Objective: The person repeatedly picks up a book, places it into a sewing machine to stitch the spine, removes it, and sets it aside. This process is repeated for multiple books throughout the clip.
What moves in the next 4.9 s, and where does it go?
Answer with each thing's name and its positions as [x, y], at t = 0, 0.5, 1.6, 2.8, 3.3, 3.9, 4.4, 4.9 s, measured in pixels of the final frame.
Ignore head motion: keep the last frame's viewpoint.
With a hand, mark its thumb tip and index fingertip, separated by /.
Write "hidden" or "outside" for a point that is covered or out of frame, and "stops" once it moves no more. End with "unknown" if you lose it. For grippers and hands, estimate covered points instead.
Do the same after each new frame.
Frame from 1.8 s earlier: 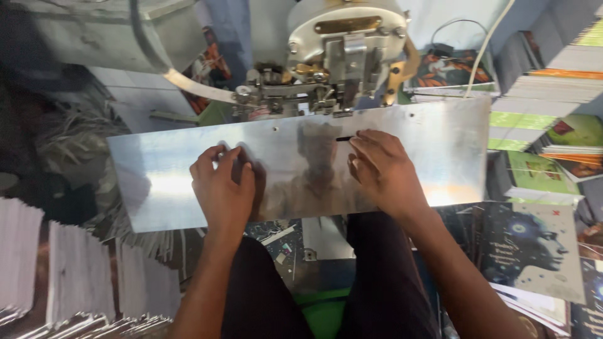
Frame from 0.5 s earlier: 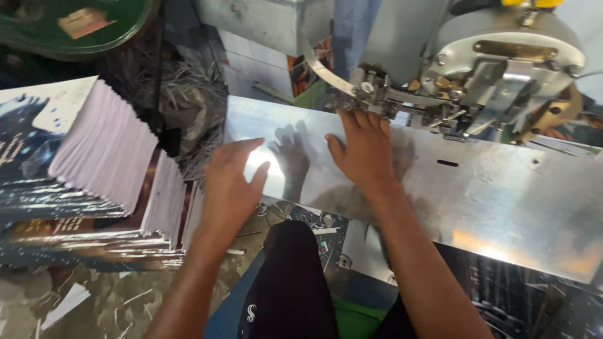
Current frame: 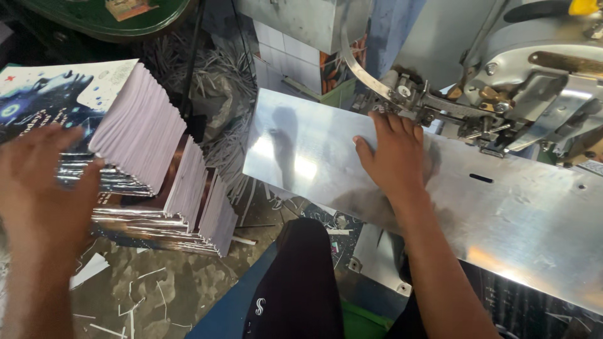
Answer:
notebook with blue face cover: [58, 102] [46, 111] [60, 130] [256, 152] [293, 162] [304, 156] [285, 159] [252, 146]
left hand: [98, 170]/[77, 145] [92, 165]/[83, 136] [149, 163]/[148, 151] [242, 110]/[225, 46] [251, 118]/[253, 95] [234, 129]/[231, 132] [224, 183]/[229, 160] [188, 177]/[193, 156]
right hand: [358, 140]/[373, 114] [358, 142]/[372, 115] [249, 148]/[251, 141] [321, 183]/[317, 159] [352, 196]/[347, 172] [362, 198]/[357, 175] [354, 195]/[346, 173] [337, 232]/[335, 198]

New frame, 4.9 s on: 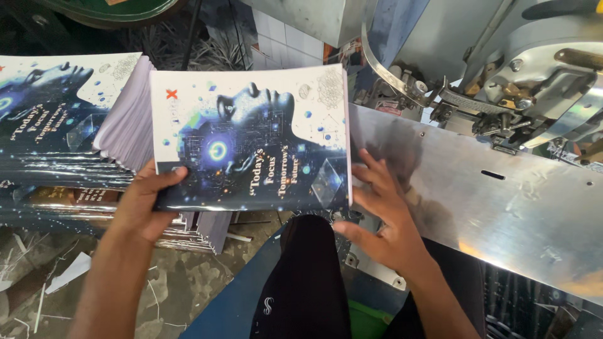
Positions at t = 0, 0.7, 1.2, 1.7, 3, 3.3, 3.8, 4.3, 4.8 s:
notebook with blue face cover: [251, 139] [258, 115] [276, 133] [302, 139] [354, 157] [372, 163] [399, 171] [419, 175] [430, 175]
left hand: [184, 172]/[189, 149] [126, 69]/[168, 90] [199, 80]/[201, 80] [245, 85]/[241, 83] [295, 102]/[283, 104] [313, 106]/[299, 108] [338, 114]/[326, 116] [359, 116]/[343, 119] [367, 118]/[352, 123]
right hand: [340, 228]/[337, 192] [335, 179]/[331, 163] [356, 136]/[348, 129] [376, 120]/[377, 133] [434, 140]/[432, 151] [457, 147]/[457, 162] [491, 154]/[494, 164] [517, 159]/[527, 171] [522, 166]/[548, 138]

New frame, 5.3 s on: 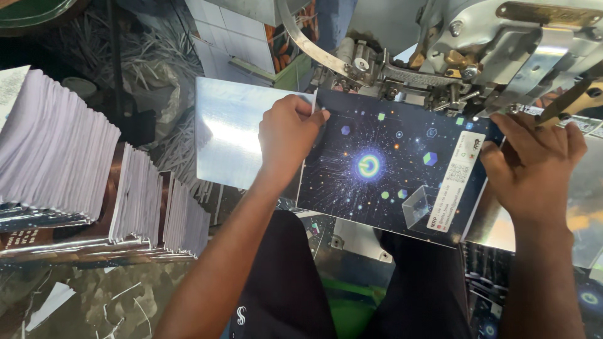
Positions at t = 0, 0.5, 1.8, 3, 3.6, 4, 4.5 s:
notebook with blue face cover: [396, 167] [389, 166] [439, 179] [500, 190] [505, 192] [496, 190] [519, 193]
left hand: [324, 114]/[310, 118] [319, 116]/[307, 101] [370, 134]/[375, 111] [422, 150]/[431, 119] [427, 152]/[435, 121] [420, 154]/[432, 121] [474, 202]/[470, 183]
right hand: [491, 154]/[500, 130] [484, 154]/[489, 127] [538, 159]/[549, 135] [471, 152]/[497, 123] [477, 154]/[501, 123] [500, 169]/[517, 124] [553, 182]/[581, 128]

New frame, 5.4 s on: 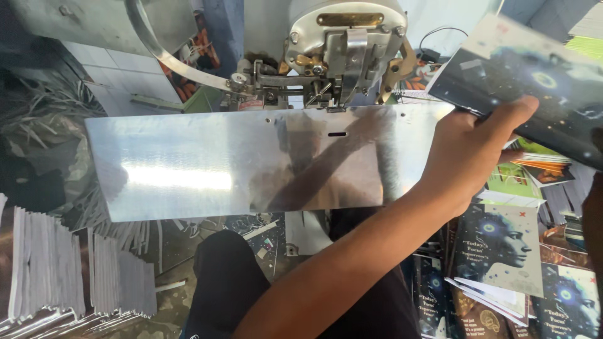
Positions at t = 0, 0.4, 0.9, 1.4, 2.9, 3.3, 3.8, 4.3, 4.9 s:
notebook with blue face cover: [532, 89] [496, 145] [438, 151] [438, 162] [586, 232] [549, 268] [523, 262] [512, 267] [509, 267]
left hand: [523, 110]/[528, 130] [441, 145]/[448, 143] [407, 160]/[401, 150] [397, 160]/[394, 150] [396, 169]/[397, 165] [396, 170]/[398, 166] [397, 170]/[399, 168] stops
right hand: [586, 155]/[576, 135] [475, 203]/[468, 156] [416, 213]/[416, 169] [452, 209]/[490, 184] [573, 282]/[593, 266] [546, 295]/[550, 288] [525, 279]/[521, 278] [516, 279]/[511, 278] [494, 298]/[502, 307]

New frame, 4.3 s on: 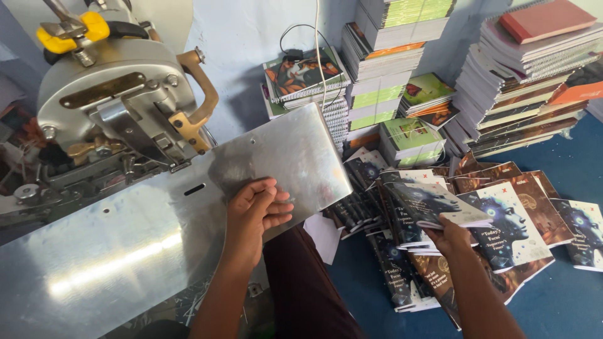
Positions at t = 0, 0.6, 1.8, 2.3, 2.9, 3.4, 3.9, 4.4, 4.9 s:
notebook with blue face cover: [435, 202] [435, 202] [401, 212] [401, 212] [401, 212] [401, 212] [401, 212] hidden hidden
left hand: [270, 188]/[276, 183] [270, 187]/[276, 183] [202, 222]/[197, 208] [102, 268]/[72, 256] [85, 283]/[49, 265] [64, 294]/[57, 269] [79, 311]/[56, 289] outside outside
right hand: [441, 212]/[438, 212] [434, 236]/[444, 239] [371, 157]/[375, 134] [265, 177]/[254, 161] [135, 236]/[104, 228] [55, 238]/[29, 215] [52, 239]/[33, 220] [49, 244]/[29, 224] [48, 247]/[31, 228]

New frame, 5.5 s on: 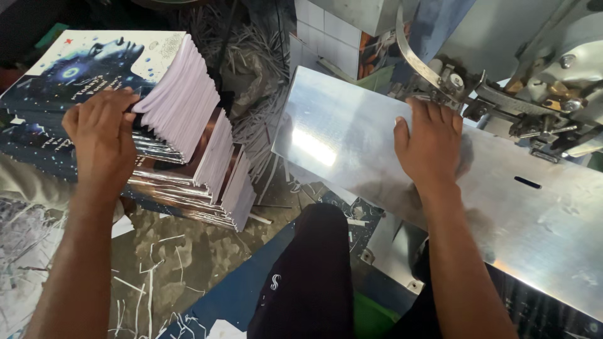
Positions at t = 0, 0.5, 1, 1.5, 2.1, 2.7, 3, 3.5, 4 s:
notebook with blue face cover: [97, 75] [93, 81] [144, 100] [198, 103] [317, 139] [343, 148] [341, 154] [335, 159] [329, 147]
left hand: [125, 114]/[133, 107] [141, 124]/[145, 114] [205, 155]/[212, 139] [258, 185]/[255, 170] [284, 84]/[286, 31] [293, 86]/[298, 64] [290, 84]/[288, 57] [243, 123]/[255, 118] [252, 161]/[258, 136]
right hand: [399, 120]/[409, 99] [387, 130]/[392, 108] [243, 114]/[223, 129] [273, 139]/[268, 124] [377, 190]/[372, 163] [394, 198]/[390, 173] [393, 203]/[387, 178] [389, 208]/[383, 182] [389, 198]/[381, 172]

